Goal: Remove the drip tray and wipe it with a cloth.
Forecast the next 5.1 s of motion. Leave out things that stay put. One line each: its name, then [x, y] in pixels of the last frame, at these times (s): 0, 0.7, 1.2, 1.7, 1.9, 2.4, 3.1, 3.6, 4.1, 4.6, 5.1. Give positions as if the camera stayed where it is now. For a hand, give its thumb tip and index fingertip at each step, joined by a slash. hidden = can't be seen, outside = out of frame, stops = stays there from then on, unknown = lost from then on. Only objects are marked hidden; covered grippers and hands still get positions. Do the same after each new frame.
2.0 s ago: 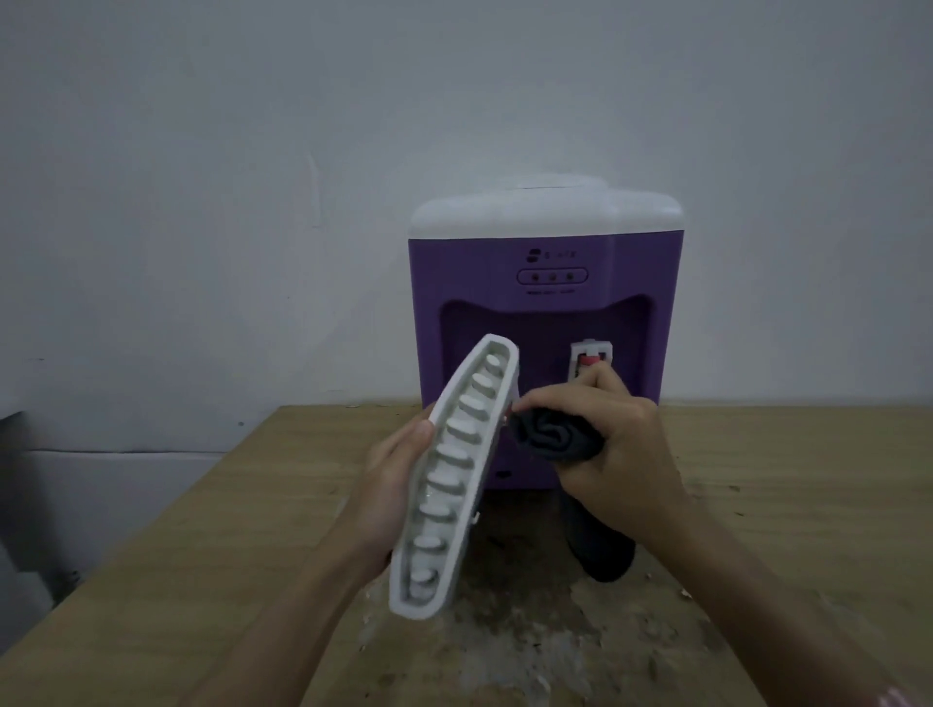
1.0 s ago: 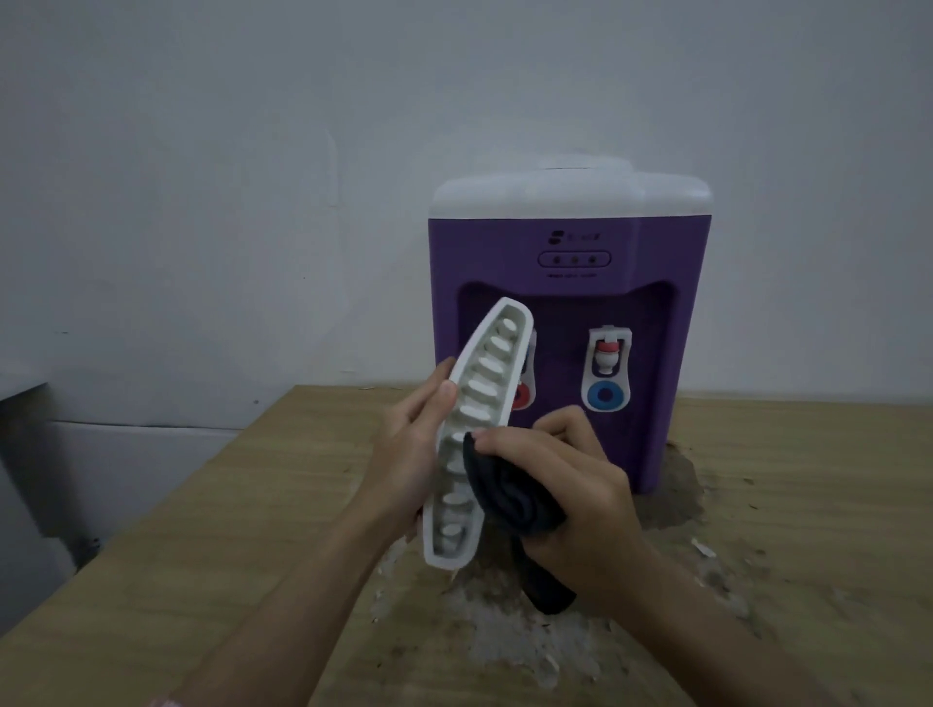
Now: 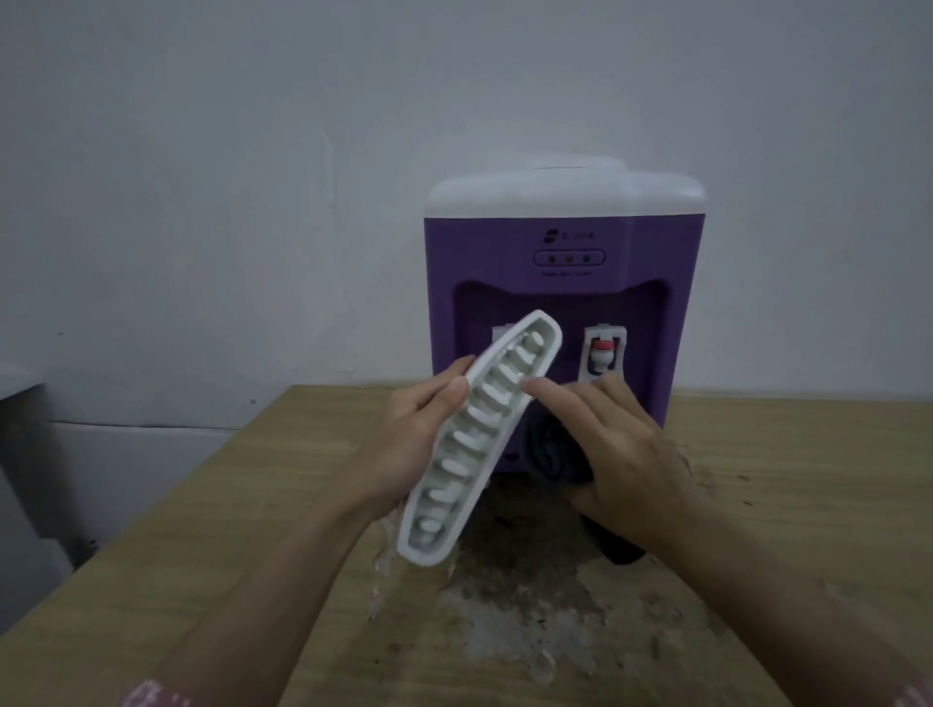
white slotted drip tray: [478, 436] [516, 428] [543, 429] [539, 421] [541, 427] [544, 411] [557, 403] [592, 407] [572, 403] [572, 389] [577, 435]
dark cloth: [573, 474] [611, 498] [530, 514] [530, 515] [537, 513] [577, 516] [543, 501] [533, 521] [539, 512] [505, 503] [531, 531]
left hand: [468, 374]/[483, 351] [445, 405]/[475, 402] [468, 410]/[499, 397] [473, 402]/[500, 385] [479, 409]/[504, 384] [464, 398]/[491, 378] [462, 393]/[497, 384] [489, 397]/[525, 388] [485, 395]/[517, 384] [485, 389]/[519, 377] [487, 429]/[512, 418]
right hand: [556, 447]/[533, 371] [581, 470]/[564, 380] [514, 438]/[517, 406] [507, 429]/[499, 407] [524, 433]/[518, 406] [561, 459]/[543, 443] [539, 461]/[517, 433] [508, 469]/[497, 444] [528, 461]/[507, 450] [497, 444]/[483, 405] [540, 497]/[486, 441]

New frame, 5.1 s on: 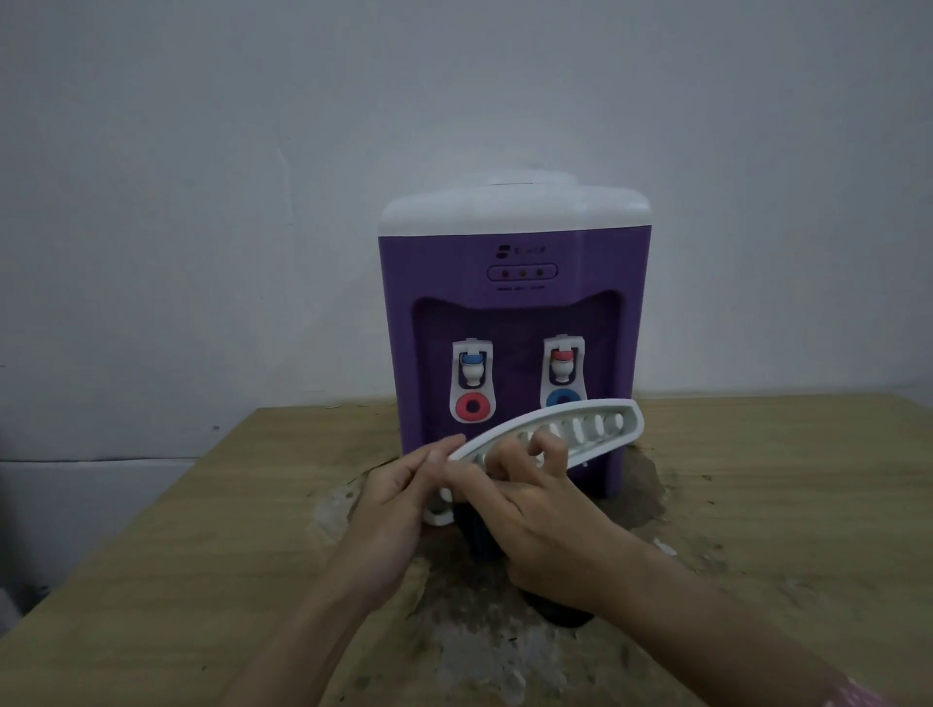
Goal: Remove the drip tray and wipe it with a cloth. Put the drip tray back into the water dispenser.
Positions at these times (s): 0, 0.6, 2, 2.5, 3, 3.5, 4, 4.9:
white slotted drip tray: [535, 448] [508, 413] [483, 433] [501, 442] [502, 426] [458, 437] [484, 467] [555, 451]
dark cloth: [493, 548] [564, 492] [599, 453] [536, 462] [587, 506] [578, 619] [661, 625] [475, 489]
left hand: [445, 448]/[472, 434] [415, 414]/[446, 405] [382, 416]/[402, 434] [416, 439]/[433, 457] [434, 453]/[459, 447] [490, 501]/[494, 445] [500, 518]/[377, 377] [477, 468]/[455, 392]
right hand: [501, 513]/[445, 459] [548, 452]/[540, 407] [601, 394]/[578, 360] [520, 454]/[511, 410] [581, 425]/[587, 394] [543, 500]/[540, 460] [587, 469]/[574, 466] [448, 465]/[455, 434]

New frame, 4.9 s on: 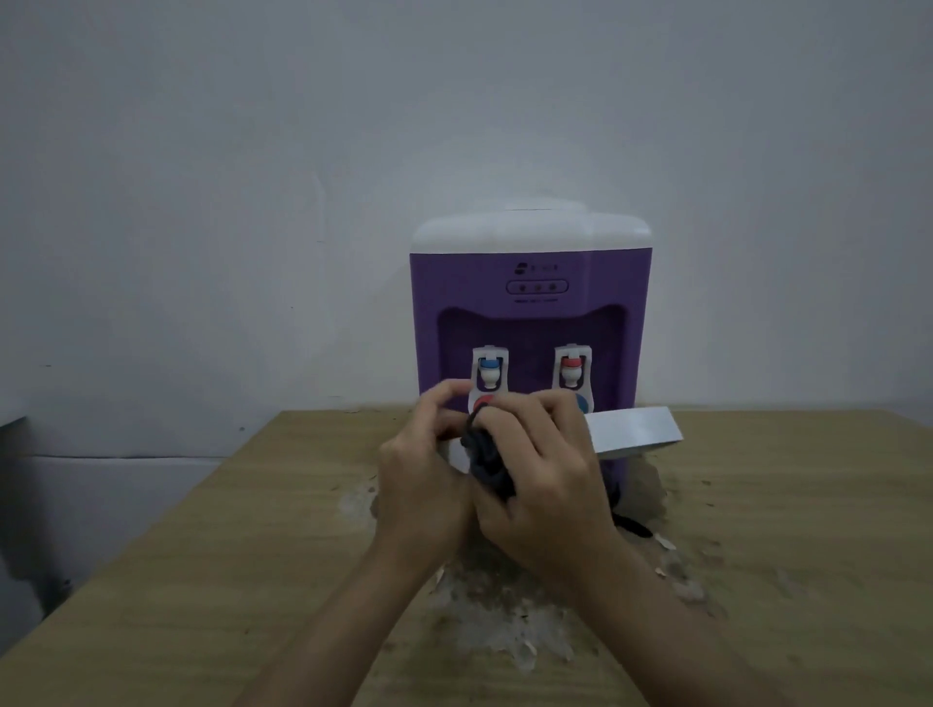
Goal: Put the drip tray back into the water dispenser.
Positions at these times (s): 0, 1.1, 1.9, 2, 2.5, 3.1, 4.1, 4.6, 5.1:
white slotted drip tray: [566, 436] [510, 452] [530, 482] [526, 487] [519, 487] stops
dark cloth: [499, 464] [620, 515] [645, 551] [643, 551] [638, 531] [629, 542] [618, 538] [605, 503] [493, 492]
left hand: [499, 450]/[482, 383] [471, 474]/[432, 431] [495, 476]/[500, 454] [494, 477]/[497, 449] [490, 495]/[488, 474] [483, 481]/[488, 461] [482, 485]/[484, 466] [541, 462]/[547, 456] [478, 452]/[494, 438]
right hand: [476, 443]/[481, 418] [570, 457]/[567, 401] [567, 495]/[568, 474] [565, 499]/[566, 482] [572, 483]/[561, 469] [573, 489]/[559, 473] [567, 490]/[560, 475] [543, 438]/[543, 435] [474, 418]/[512, 373]

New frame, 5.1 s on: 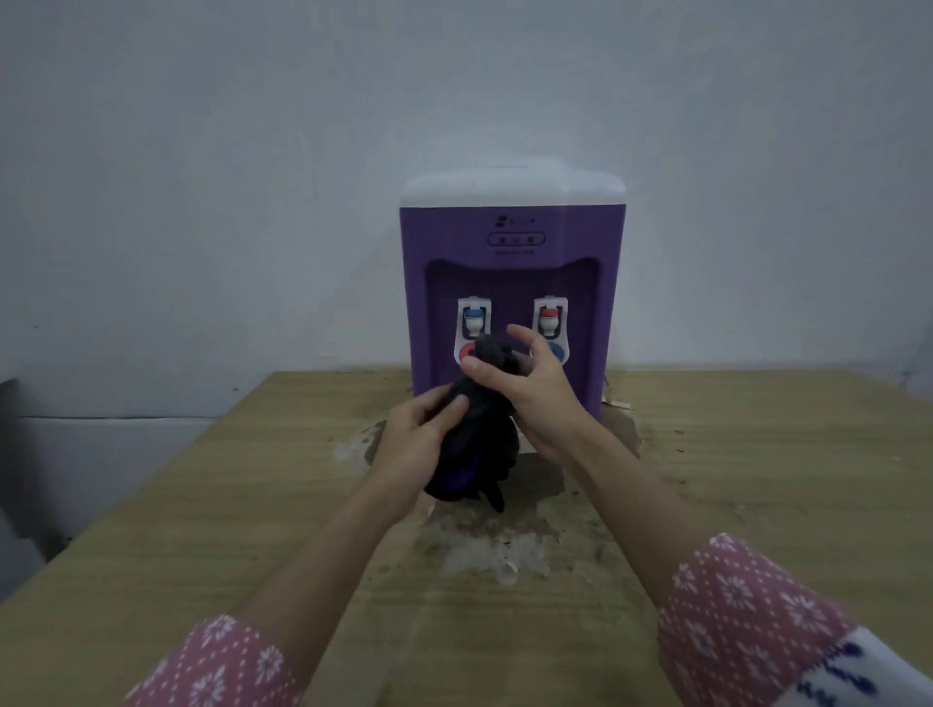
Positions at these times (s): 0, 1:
dark cloth: [478, 430] [294, 374]
left hand: [465, 394]/[479, 382] [292, 352]/[291, 345]
right hand: [461, 360]/[497, 322] [309, 346]/[312, 346]

